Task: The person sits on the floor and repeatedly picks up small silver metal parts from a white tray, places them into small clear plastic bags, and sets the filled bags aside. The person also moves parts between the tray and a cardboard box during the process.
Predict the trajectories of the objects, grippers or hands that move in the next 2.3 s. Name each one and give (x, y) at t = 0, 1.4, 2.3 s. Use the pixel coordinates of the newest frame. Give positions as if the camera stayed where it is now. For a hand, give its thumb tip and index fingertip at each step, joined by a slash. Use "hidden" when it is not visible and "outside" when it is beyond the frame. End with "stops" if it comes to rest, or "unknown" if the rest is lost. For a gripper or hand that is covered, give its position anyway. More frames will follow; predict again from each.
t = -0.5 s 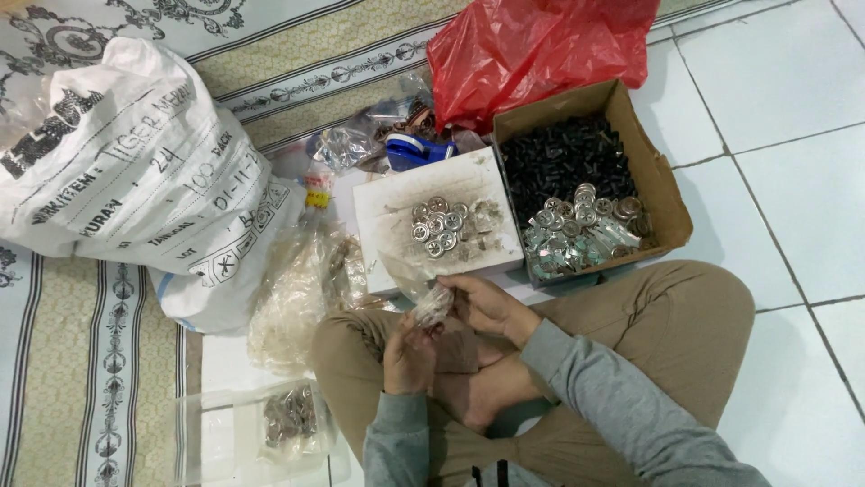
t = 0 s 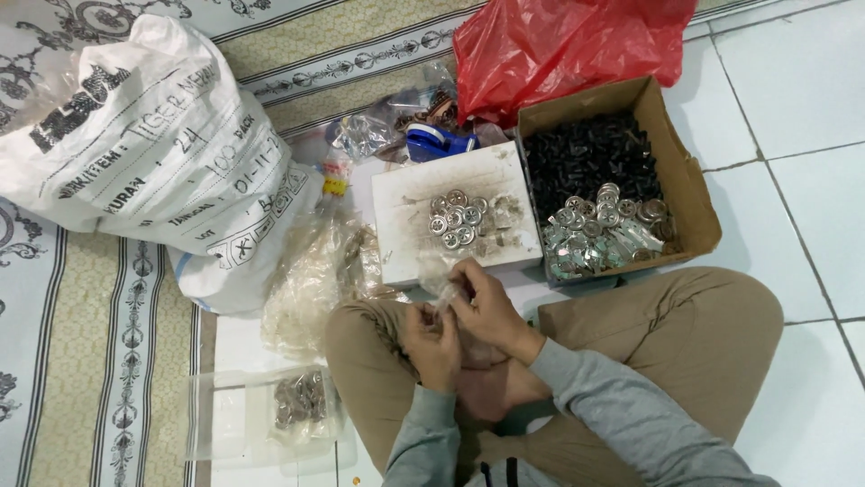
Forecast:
small clear plastic bag: (438, 283) (437, 282) (395, 245)
left hand: (440, 304)/(435, 313) (438, 306)/(441, 305) (399, 252)/(399, 248)
right hand: (453, 293)/(448, 274) (466, 294)/(461, 264) (464, 257)/(463, 243)

